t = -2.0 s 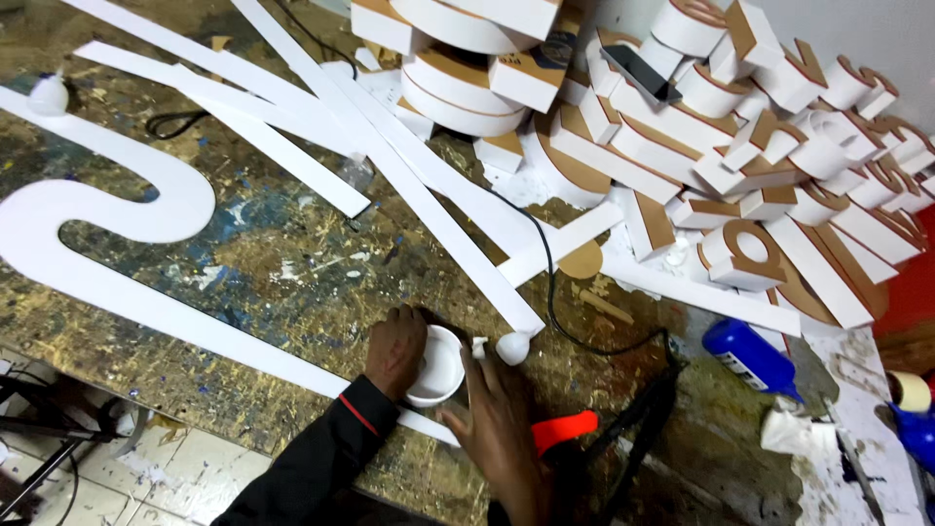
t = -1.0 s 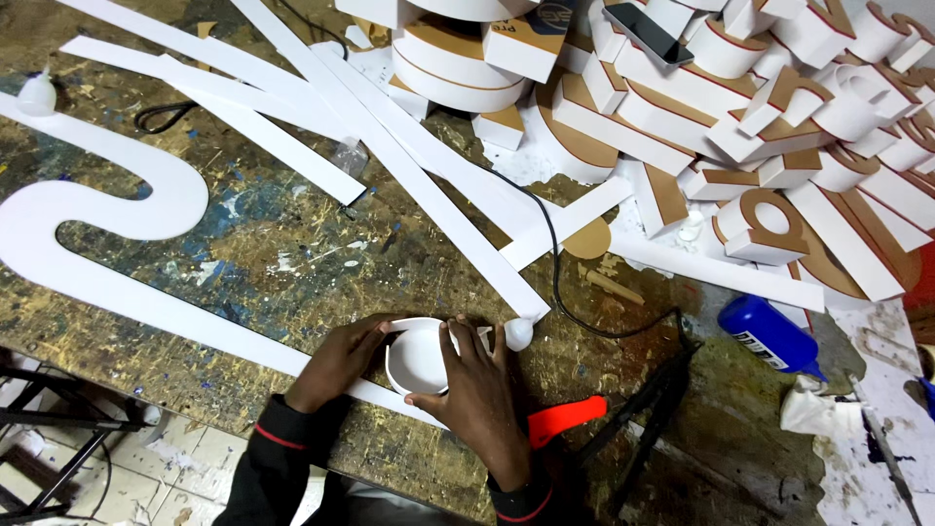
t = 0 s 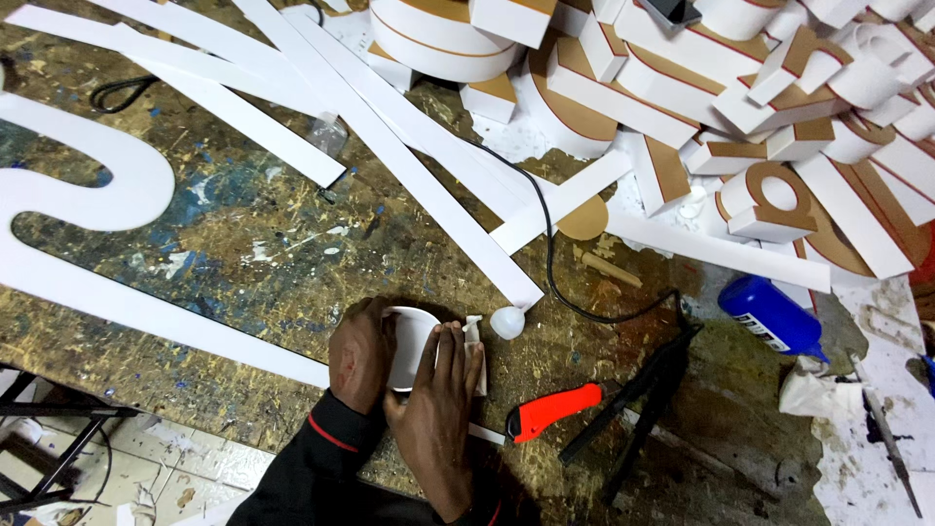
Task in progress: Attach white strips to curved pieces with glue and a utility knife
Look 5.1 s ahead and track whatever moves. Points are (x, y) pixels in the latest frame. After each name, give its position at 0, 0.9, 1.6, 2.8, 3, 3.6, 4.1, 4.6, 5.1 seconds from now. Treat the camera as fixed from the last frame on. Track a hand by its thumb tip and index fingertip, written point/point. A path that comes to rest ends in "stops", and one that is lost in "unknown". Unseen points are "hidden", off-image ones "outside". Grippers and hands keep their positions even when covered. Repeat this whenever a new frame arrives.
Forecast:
round white piece with strip wall: (412, 348) (410, 350) (418, 362) (418, 370) (419, 363) (419, 357) stops
translucent glue bottle with thin nozzle: (507, 321) (507, 321) (507, 321) (507, 321) (507, 321) (471, 361) (424, 359) (422, 357) (420, 365)
left hand: (388, 317)/(405, 307) (395, 324)/(400, 317) (389, 348)/(398, 330) (396, 344)/(400, 335) (395, 334)/(400, 325) (396, 330)/(400, 322) (400, 328)/(401, 320) stops
right hand: (386, 389)/(437, 327) (403, 385)/(443, 332) (444, 373)/(438, 357) (455, 424)/(462, 376) (528, 382)/(551, 356) (460, 371)/(481, 353) (411, 353)/(431, 343) (408, 352)/(428, 343) (407, 360)/(422, 352)

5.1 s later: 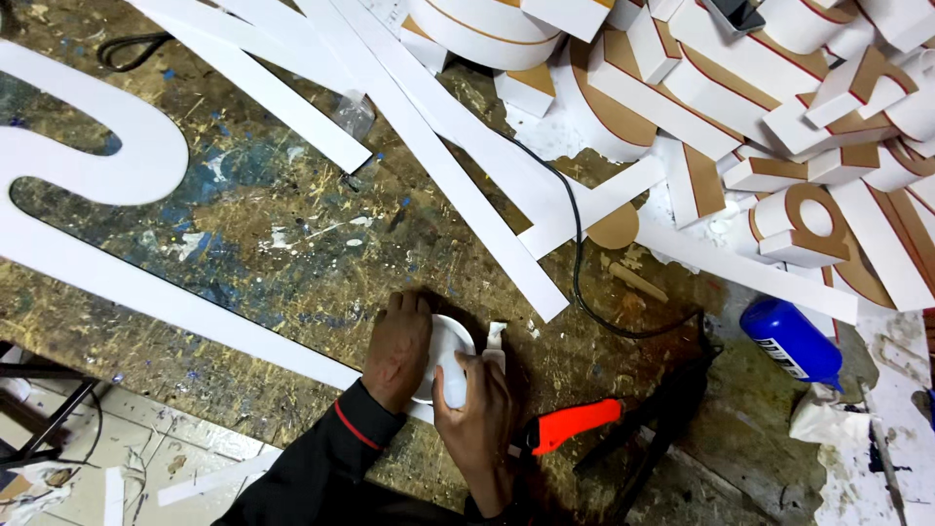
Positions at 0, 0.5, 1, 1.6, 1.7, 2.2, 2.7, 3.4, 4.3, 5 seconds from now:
round white piece with strip wall: (440, 355) (440, 357) (440, 355) (443, 353) (441, 353) (441, 351) (439, 352) (440, 370) (432, 380) (434, 379)
translucent glue bottle with thin nozzle: (451, 374) (556, 377) (542, 335) stops
left hand: (418, 330)/(425, 313) (423, 324)/(427, 315) (422, 327)/(422, 318) (418, 330)/(424, 315) (418, 329)/(424, 316) (416, 327)/(422, 312) (418, 335)/(422, 309) (426, 345)/(440, 326) stops
right hand: (439, 367)/(455, 361) (538, 376)/(570, 375) (469, 384)/(491, 344) (490, 371)/(507, 350) (490, 373)/(505, 351) (501, 345)/(497, 335) (462, 329)/(467, 356) (474, 384)/(493, 348) (414, 432)/(465, 350) (411, 427)/(465, 346)

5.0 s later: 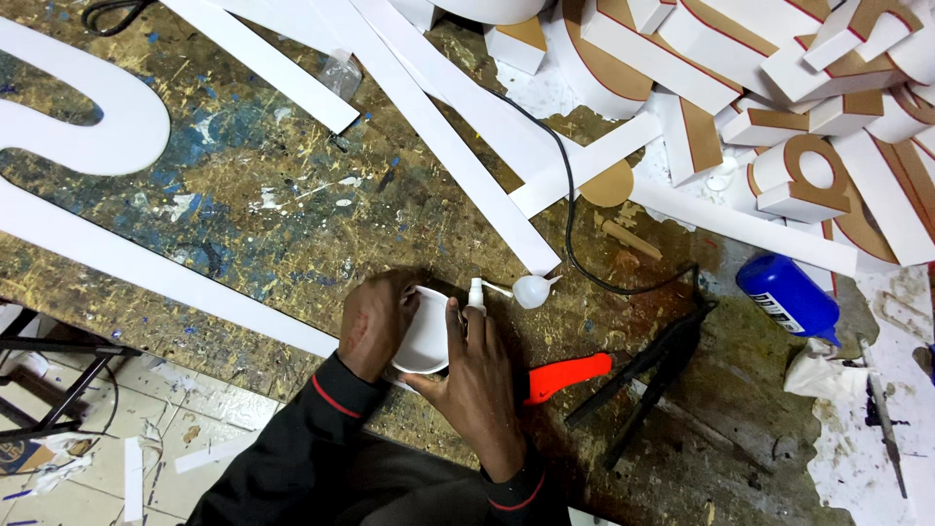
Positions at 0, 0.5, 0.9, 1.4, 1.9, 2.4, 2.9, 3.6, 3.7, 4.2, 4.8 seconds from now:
translucent glue bottle with thin nozzle: (532, 291) (532, 291) (532, 291) (532, 291) (532, 291) (532, 291) (532, 291) (531, 289) (547, 295) (466, 360) (445, 345)
left hand: (409, 296)/(426, 278) (411, 301)/(423, 287) (416, 300)/(417, 289) (418, 303)/(417, 298) (423, 307)/(420, 292) (411, 296)/(420, 291) (416, 305)/(422, 297) (414, 295)/(418, 292) (414, 293)/(421, 287) stops
right hand: (402, 377)/(453, 298) (435, 336)/(453, 303) (446, 302)/(456, 310) (449, 302)/(455, 312) (446, 310)/(453, 317) (447, 311)/(455, 317) (446, 299)/(454, 309) (515, 288)/(537, 278) (523, 293)/(533, 291) (443, 355)/(465, 351) (424, 336)/(445, 331)

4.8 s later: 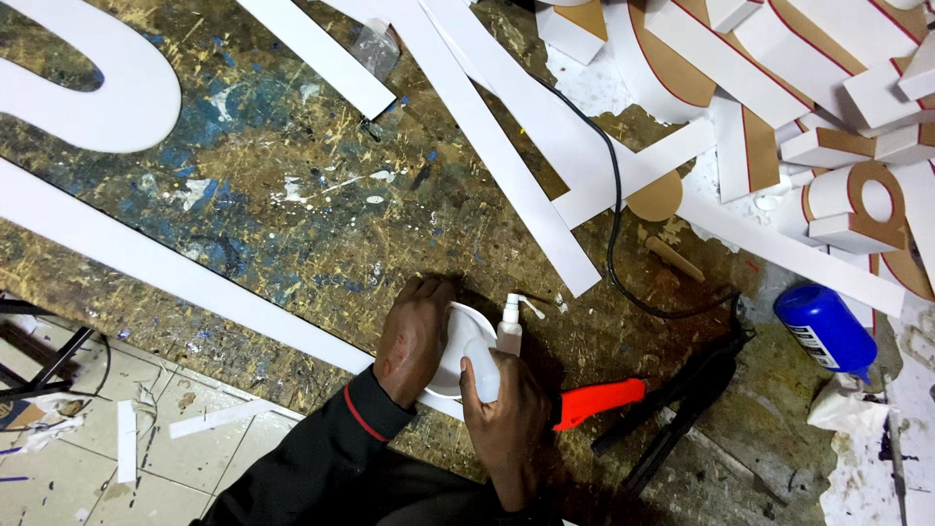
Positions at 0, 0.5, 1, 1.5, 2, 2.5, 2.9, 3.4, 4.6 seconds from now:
translucent glue bottle with thin nozzle: (481, 368) (475, 366) (470, 367) (565, 396) (568, 303) stops
small white spray bottle: (508, 330) (508, 330) (508, 330) (508, 330) (508, 330) (507, 325) (521, 353) (510, 365) (513, 312)
right hand: (464, 363)/(485, 358) (462, 363)/(483, 360) (454, 362)/(479, 358) (540, 395)/(579, 394) (555, 320)/(602, 311) (505, 342)/(519, 334) (538, 361)/(530, 349) (510, 345)/(508, 371) (503, 311)/(520, 305)

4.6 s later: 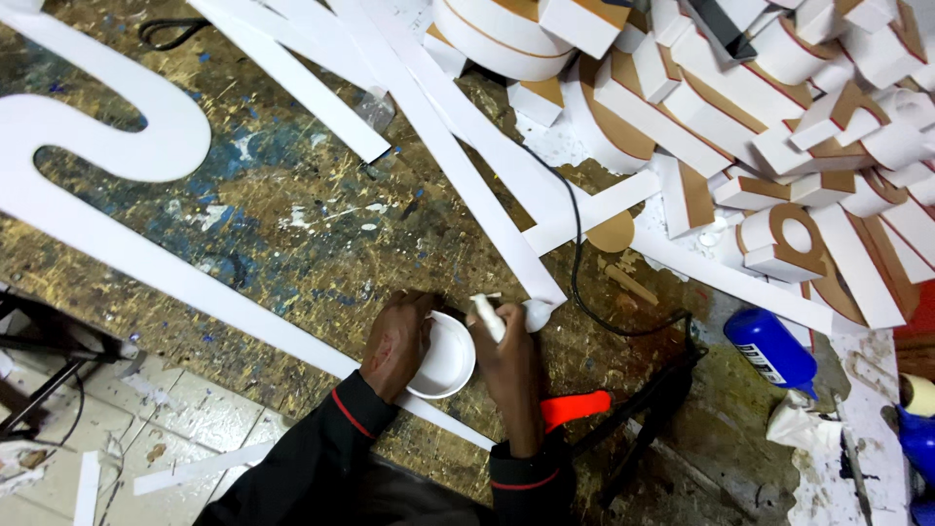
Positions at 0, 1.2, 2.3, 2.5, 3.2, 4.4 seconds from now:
left hand: (435, 324)/(442, 313) (427, 334)/(434, 313) (421, 331)/(438, 315) (419, 330)/(436, 316) (413, 337)/(431, 322) (413, 335)/(421, 325)
right hand: (480, 315)/(496, 315) (462, 325)/(456, 324) (463, 324)/(453, 317) (464, 324)/(454, 319) (488, 346)/(491, 336) (537, 418)/(587, 388)

